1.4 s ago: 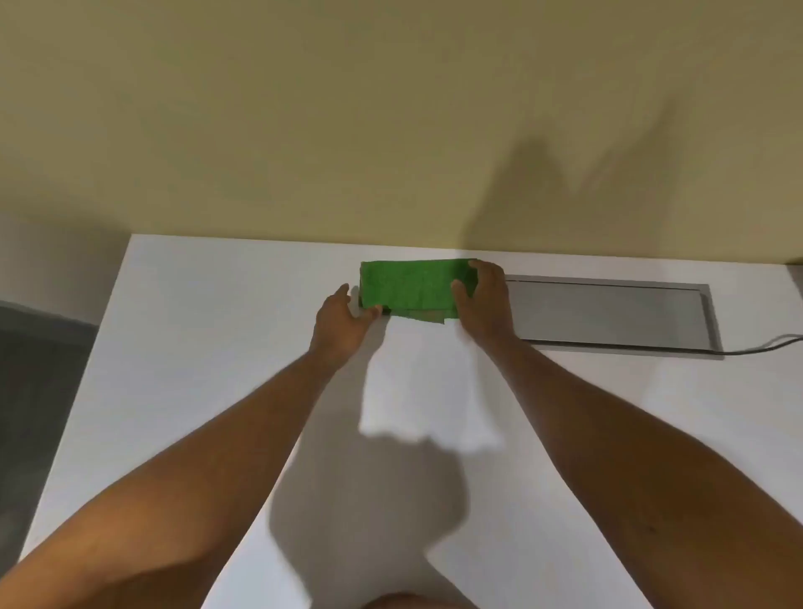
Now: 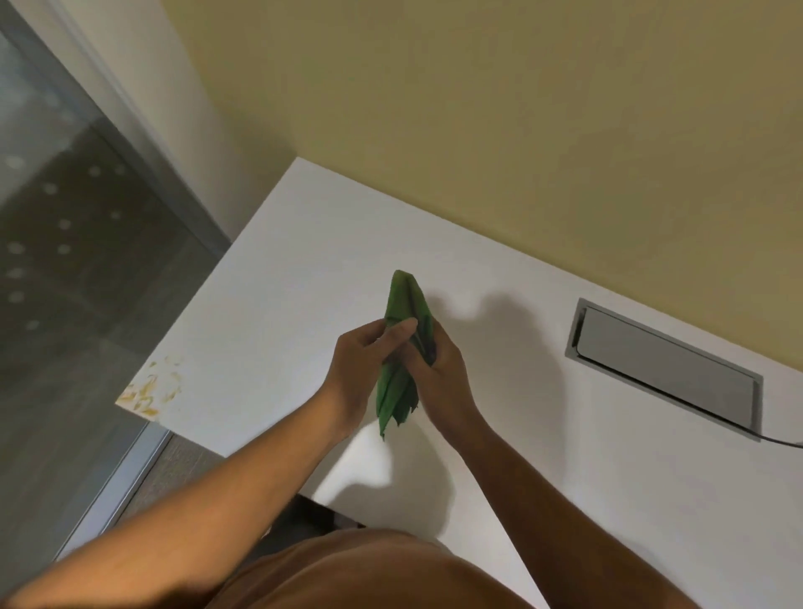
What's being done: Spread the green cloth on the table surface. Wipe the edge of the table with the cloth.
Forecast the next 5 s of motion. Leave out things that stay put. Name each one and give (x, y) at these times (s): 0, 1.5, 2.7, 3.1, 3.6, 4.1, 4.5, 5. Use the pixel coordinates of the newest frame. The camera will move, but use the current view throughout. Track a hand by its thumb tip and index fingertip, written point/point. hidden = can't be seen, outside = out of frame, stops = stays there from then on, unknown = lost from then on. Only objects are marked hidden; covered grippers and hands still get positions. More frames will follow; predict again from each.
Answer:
green cloth: (404, 352) (252, 345) (204, 341) (226, 362) (173, 366) (198, 385) (168, 382) (190, 329)
left hand: (407, 322)/(419, 332) (165, 389)/(183, 384) (207, 436)/(198, 445) (204, 441)/(193, 452) (210, 439)/(195, 453) (263, 417)/(216, 453) (260, 413)/(217, 452) (256, 415)/(207, 451)
right hand: (402, 334)/(404, 313) (281, 411)/(272, 400) (158, 381)/(139, 356) (203, 403)/(170, 392) (114, 406)/(90, 389) (181, 428)/(148, 418) (127, 425)/(109, 415) (131, 345)/(147, 337)

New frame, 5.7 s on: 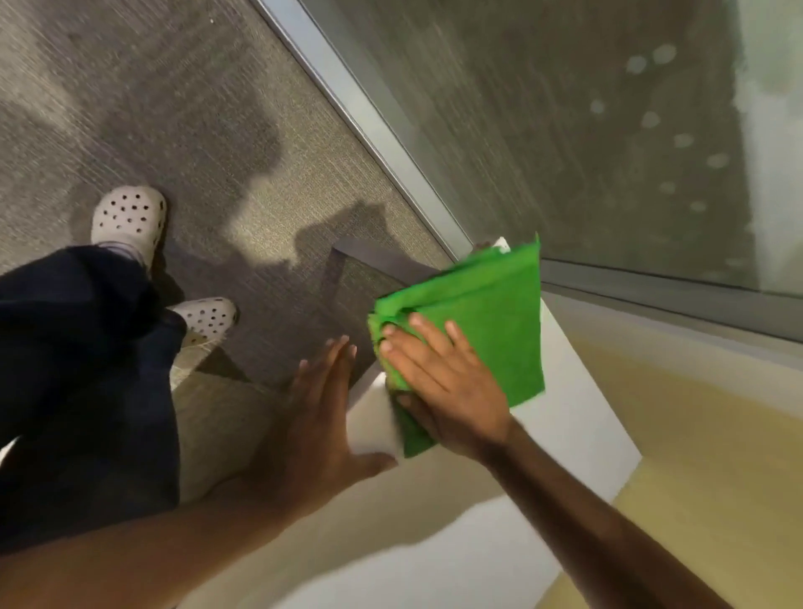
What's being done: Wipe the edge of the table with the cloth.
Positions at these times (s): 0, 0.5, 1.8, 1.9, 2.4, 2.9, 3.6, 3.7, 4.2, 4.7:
green cloth: (467, 339) (497, 275) (490, 289) (494, 279) (524, 354) (484, 303) (483, 319) (482, 314) (516, 314) (504, 310)
left hand: (398, 455)/(347, 349) (395, 452)/(389, 366) (393, 445)/(393, 368) (392, 446)/(394, 368) (395, 447)/(395, 369) (393, 448)/(393, 375) (360, 474)/(374, 409) stops
right hand: (397, 381)/(386, 335) (470, 250)/(468, 250) (411, 328)/(415, 308) (433, 295)/(439, 274) (506, 340)/(541, 309) (417, 311)/(421, 299) (398, 339)/(406, 309) (392, 344)/(409, 321) (472, 291)/(517, 265) (468, 259)/(506, 238)

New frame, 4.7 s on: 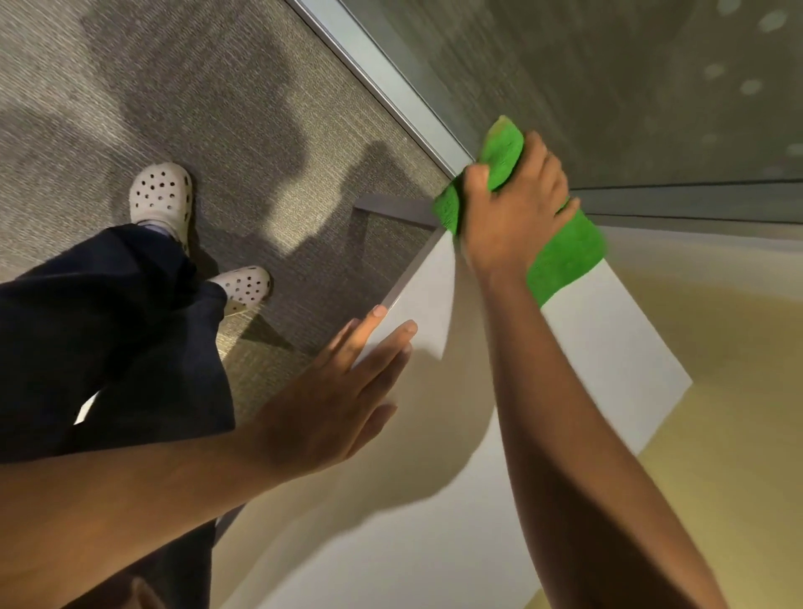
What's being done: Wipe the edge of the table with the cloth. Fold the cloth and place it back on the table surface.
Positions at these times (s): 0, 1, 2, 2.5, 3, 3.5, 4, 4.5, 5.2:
green cloth: (524, 220) (521, 273) (498, 217) (543, 241) (500, 319) (533, 376) (533, 599) (502, 454) (459, 432)
left hand: (392, 394)/(401, 332) (395, 396)/(398, 325) (394, 393)/(398, 331) (391, 398)/(400, 331) (401, 311)/(387, 290) (494, 417)/(512, 400) (570, 526)/(600, 484) (565, 400)/(559, 387) (485, 399)/(509, 365)
right hand: (480, 166)/(521, 142) (475, 273)/(511, 229) (435, 215)/(452, 184) (526, 185)/(550, 162) (465, 291)/(483, 243) (414, 410)/(465, 372) (531, 606)/(542, 601) (536, 505)/(537, 495) (481, 480)/(501, 468)

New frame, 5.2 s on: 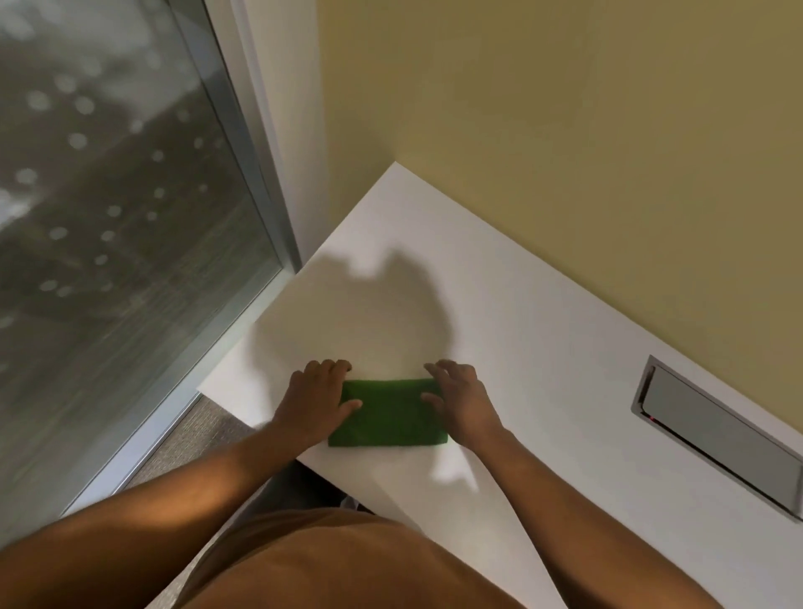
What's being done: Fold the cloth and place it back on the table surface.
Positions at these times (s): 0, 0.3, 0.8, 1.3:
green cloth: (389, 412) (395, 419) (482, 412) (588, 364)
left hand: (362, 399)/(348, 372) (367, 408)/(356, 399) (443, 393)/(451, 379) (552, 345)/(542, 318)
right hand: (425, 393)/(429, 365) (435, 419)/(444, 416) (522, 435)/(527, 420) (621, 395)/(633, 382)

